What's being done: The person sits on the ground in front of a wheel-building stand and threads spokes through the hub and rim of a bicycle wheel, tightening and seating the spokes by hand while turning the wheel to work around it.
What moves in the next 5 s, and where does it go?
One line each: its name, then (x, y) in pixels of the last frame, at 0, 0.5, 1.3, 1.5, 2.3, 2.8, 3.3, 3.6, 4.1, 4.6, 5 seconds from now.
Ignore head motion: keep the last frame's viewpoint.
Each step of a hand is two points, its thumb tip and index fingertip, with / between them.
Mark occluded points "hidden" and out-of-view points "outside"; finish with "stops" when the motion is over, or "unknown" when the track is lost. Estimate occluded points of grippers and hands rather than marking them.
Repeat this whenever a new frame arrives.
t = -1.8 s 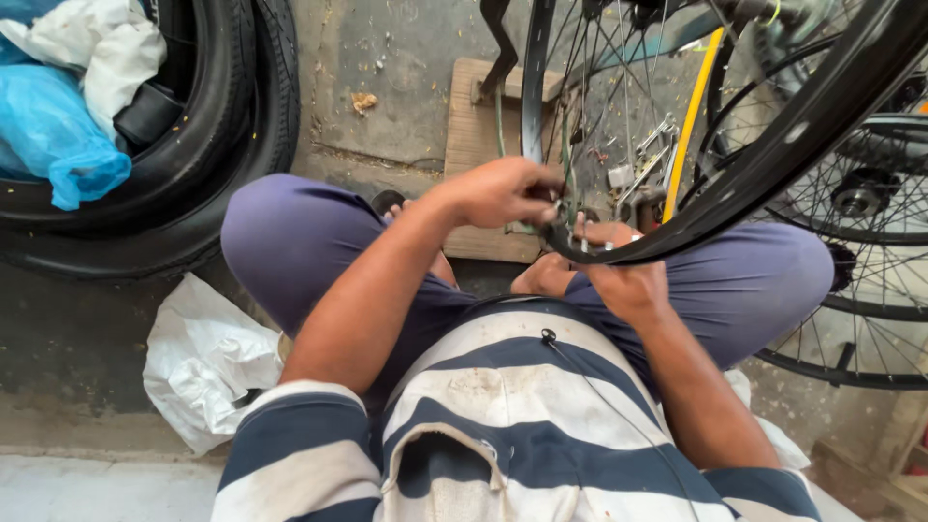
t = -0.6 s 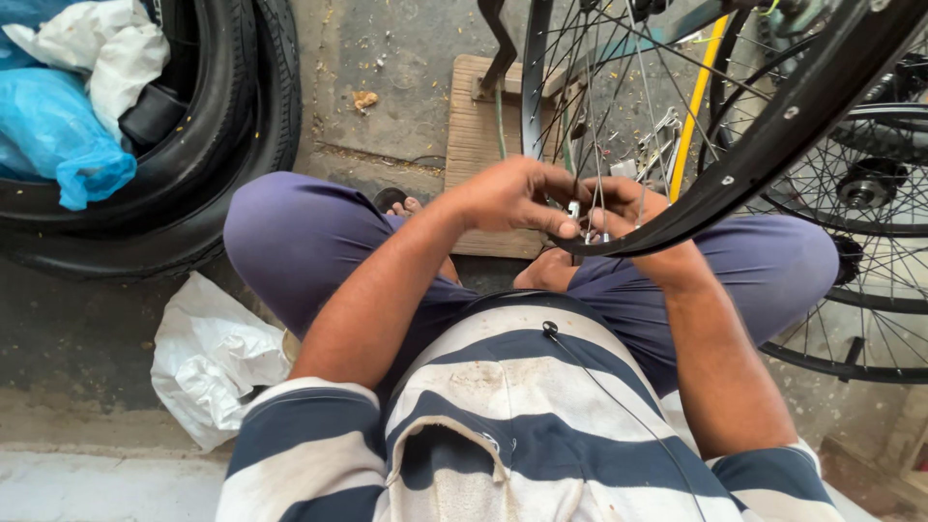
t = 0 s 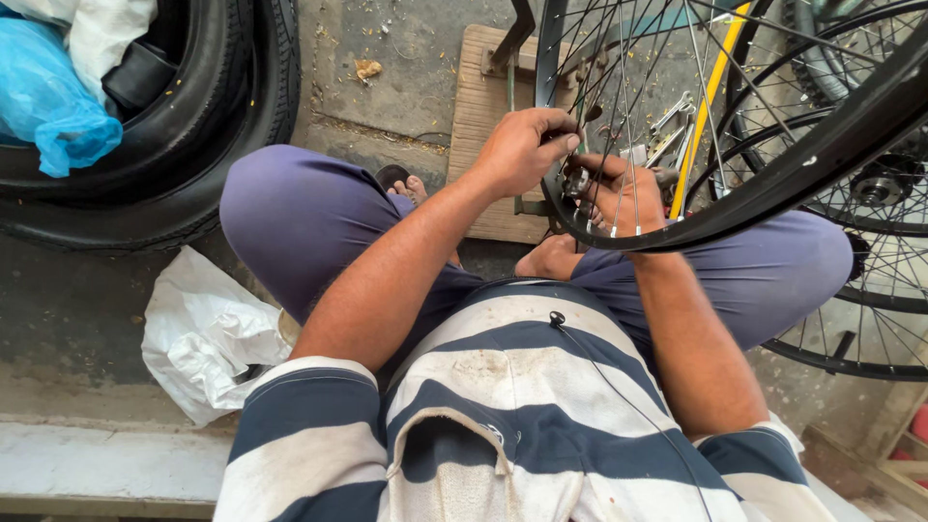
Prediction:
black spoked bicycle wheel: (703, 101) (701, 98) (712, 66) (716, 72) (708, 89) (700, 101) (698, 105) (703, 101) (705, 85) (707, 82) (700, 89)
small round metal spoke wrench: (579, 180) (576, 184) (572, 182) (585, 199) (584, 203) (557, 176) (565, 193) (567, 185) (578, 199) (573, 201) (570, 187)
left hand: (575, 141)/(573, 134) (579, 191)/(571, 161) (590, 192)/(573, 162) (583, 202)/(594, 184) (579, 201)/(601, 182) (559, 192)/(569, 158) (554, 203)/(584, 175) (582, 196)/(566, 171) (582, 216)/(595, 189) (566, 206)/(583, 182) (584, 195)/(566, 164)
right hand: (583, 184)/(580, 161) (579, 223)/(587, 206) (580, 229)/(582, 218) (593, 241)/(597, 228) (599, 240)/(606, 222) (598, 243)/(606, 227) (608, 246)/(621, 225) (593, 239)/(599, 221) (617, 241)/(627, 225) (612, 241)/(619, 225) (598, 246)/(603, 225)

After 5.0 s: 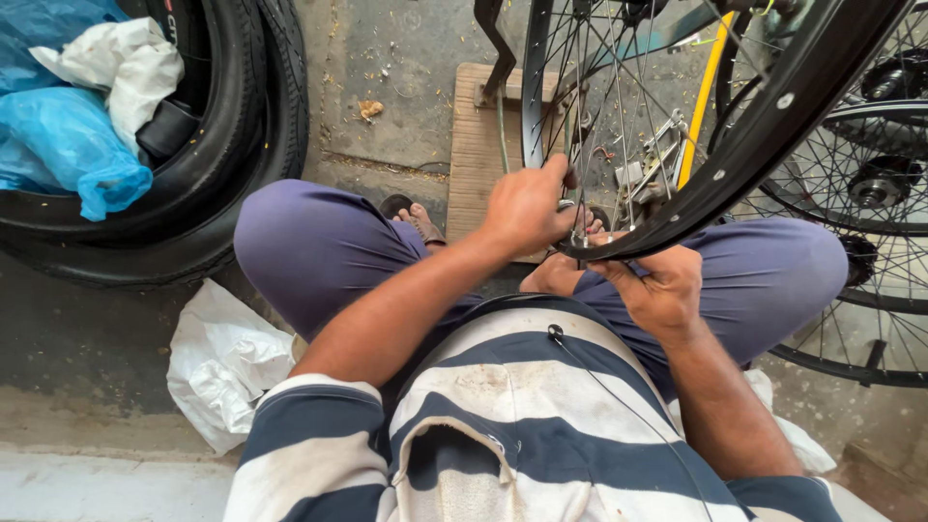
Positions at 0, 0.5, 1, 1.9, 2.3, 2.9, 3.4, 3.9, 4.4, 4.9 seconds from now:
black spoked bicycle wheel: (682, 109) (692, 117) (687, 128) (687, 115) (672, 81) (660, 79) (624, 117) (644, 137) (640, 150) (639, 150)
small round metal spoke wrench: (567, 207) (564, 210) (562, 196) (561, 215) (559, 215) (568, 214) (528, 192) (547, 199) (566, 205) (567, 202)
left hand: (581, 214)/(562, 186) (553, 150)/(550, 129) (563, 167)/(561, 154) (569, 204)/(564, 193) (558, 210)/(571, 202) (556, 213)/(574, 191) (539, 188)/(532, 170) (556, 265)/(565, 239) (536, 267)/(540, 240) (538, 268)/(543, 238)
right hand: (595, 262)/(597, 242) (576, 221)/(573, 204) (565, 197)/(567, 179) (576, 243)/(579, 231) (577, 249)/(580, 232) (594, 255)/(588, 229) (533, 204)/(524, 178) (619, 169)/(605, 152) (567, 209)/(562, 199) (563, 212)/(557, 212)

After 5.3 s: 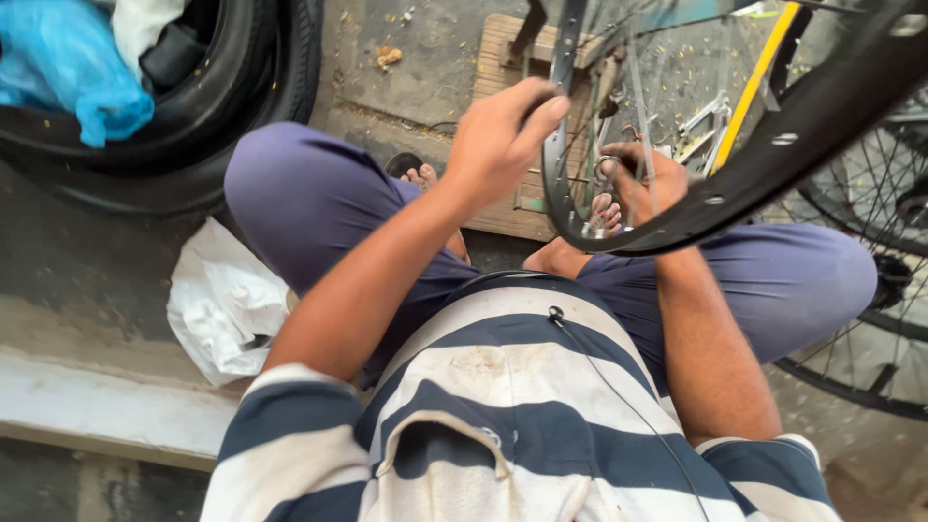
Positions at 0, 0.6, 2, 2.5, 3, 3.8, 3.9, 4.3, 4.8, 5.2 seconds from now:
black spoked bicycle wheel: (710, 109) (723, 104) (739, 66) (715, 92) (730, 74) (733, 91) (736, 94) (738, 96) (733, 94) (733, 88)
small round metal spoke wrench: (606, 168) (590, 166) (589, 183) (579, 168) (587, 179) (607, 171) (627, 161) (590, 175) (576, 177) (588, 182)
left hand: (558, 119)/(558, 113) (597, 136)/(594, 123) (595, 191)/(589, 162) (582, 182)/(587, 151) (603, 191)/(593, 150) (585, 138)/(583, 121) (588, 145)/(586, 132) (591, 156)/(596, 143) (580, 191)/(592, 166) (588, 179)/(577, 150)
right hand: (609, 164)/(610, 149) (591, 174)/(593, 158) (596, 227)/(605, 210) (608, 239)/(626, 218) (603, 230)/(606, 215) (601, 190)/(605, 158) (615, 184)/(623, 150) (580, 196)/(604, 160) (590, 225)/(597, 200) (600, 202)/(604, 174)

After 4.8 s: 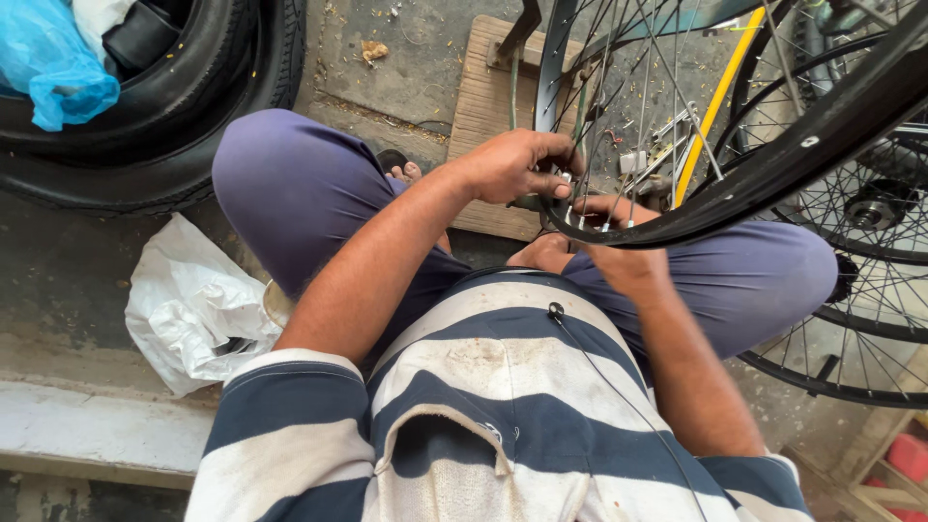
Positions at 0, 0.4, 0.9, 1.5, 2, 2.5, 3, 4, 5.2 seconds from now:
black spoked bicycle wheel: (710, 104) (709, 100) (712, 107) (703, 124) (710, 117) (703, 96) (694, 111) (711, 111) (692, 100)
small round metal spoke wrench: (561, 180) (572, 185) (589, 173) (566, 175) (580, 191) (574, 184) (573, 185) (553, 152) (567, 195)
left hand: (566, 194)/(577, 170) (573, 183)/(562, 154) (571, 122)/(570, 109) (577, 164)/(584, 153) (590, 191)/(571, 163) (585, 192)/(558, 164) (589, 194)/(564, 160) (560, 169)/(562, 145) (570, 208)/(586, 190)
right hand: (575, 227)/(581, 203) (583, 206)/(586, 178) (596, 183)/(602, 164) (568, 190)/(575, 166) (576, 223)/(587, 223) (572, 225)/(584, 224) (576, 230)/(581, 225) (588, 243)/(593, 234) (610, 238)/(609, 216)

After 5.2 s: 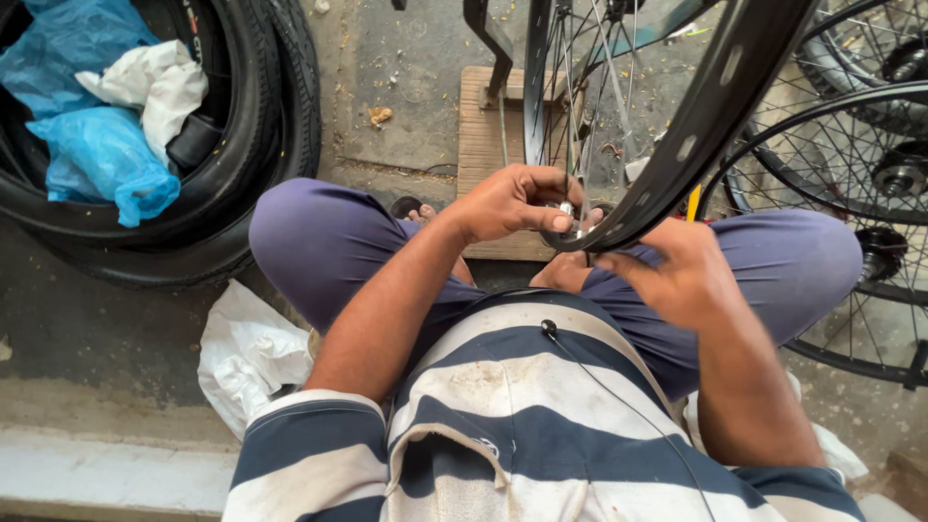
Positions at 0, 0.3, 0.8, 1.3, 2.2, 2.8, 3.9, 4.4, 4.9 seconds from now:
black spoked bicycle wheel: (655, 109) (670, 101) (686, 116) (686, 116) (645, 77) (615, 96) (633, 144) (661, 126) (679, 115)
small round metal spoke wrench: (564, 213) (563, 206) (570, 193) (563, 195) (550, 192) (549, 193) (587, 158) (581, 166) (580, 181)
left hand: (568, 224)/(583, 205) (551, 205)/(546, 181) (560, 160)/(559, 149) (568, 204)/(562, 183) (572, 198)/(543, 177) (550, 207)/(542, 182) (533, 263)/(536, 236) (557, 272)/(555, 242) (576, 157)/(556, 110)
right hand: (606, 246)/(602, 226) (570, 214)/(562, 178) (572, 204)/(573, 176) (577, 228)/(581, 204) (565, 243)/(566, 225) (571, 205)/(567, 181) (576, 168)/(588, 147) (579, 177)/(586, 152) (576, 191)/(574, 167)

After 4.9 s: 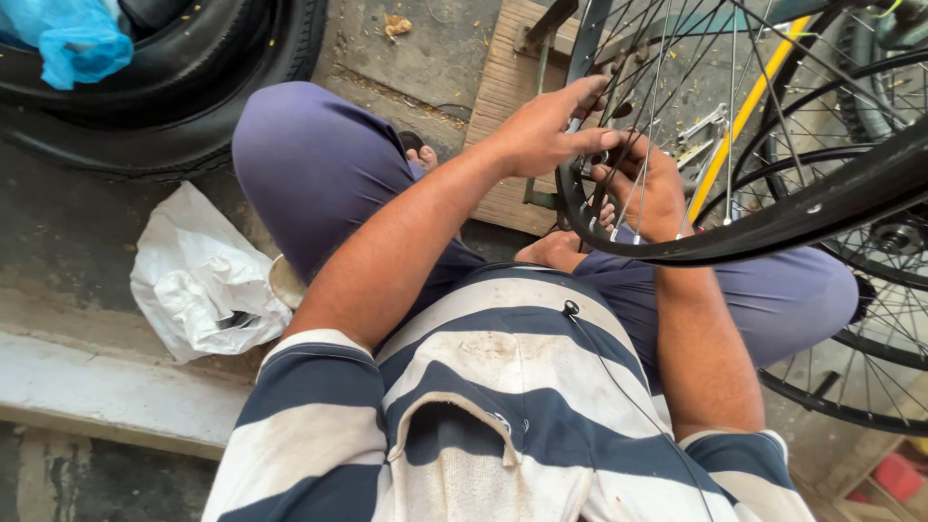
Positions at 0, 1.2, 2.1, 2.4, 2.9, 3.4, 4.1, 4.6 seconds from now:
black spoked bicycle wheel: (732, 116) (746, 129) (745, 126) (743, 124) (743, 121) (744, 119) (757, 105) (754, 94)
small round metal spoke wrench: (603, 160) (597, 163) (610, 226) (585, 174) (605, 155) (595, 157) (610, 208) (589, 171)
left hand: (613, 134)/(603, 73) (616, 149)/(612, 100) (648, 171)/(640, 151) (619, 160)/(610, 124) (598, 134)/(603, 115) (592, 159)/(600, 136) (589, 205)/(628, 186) (596, 181)/(590, 145)
right hand: (596, 169)/(601, 143) (581, 169)/(612, 154) (623, 231)/(616, 179) (585, 177)/(603, 172) (610, 164)/(612, 143) (593, 175)/(595, 159) (621, 250)/(633, 231) (602, 208)/(614, 183)

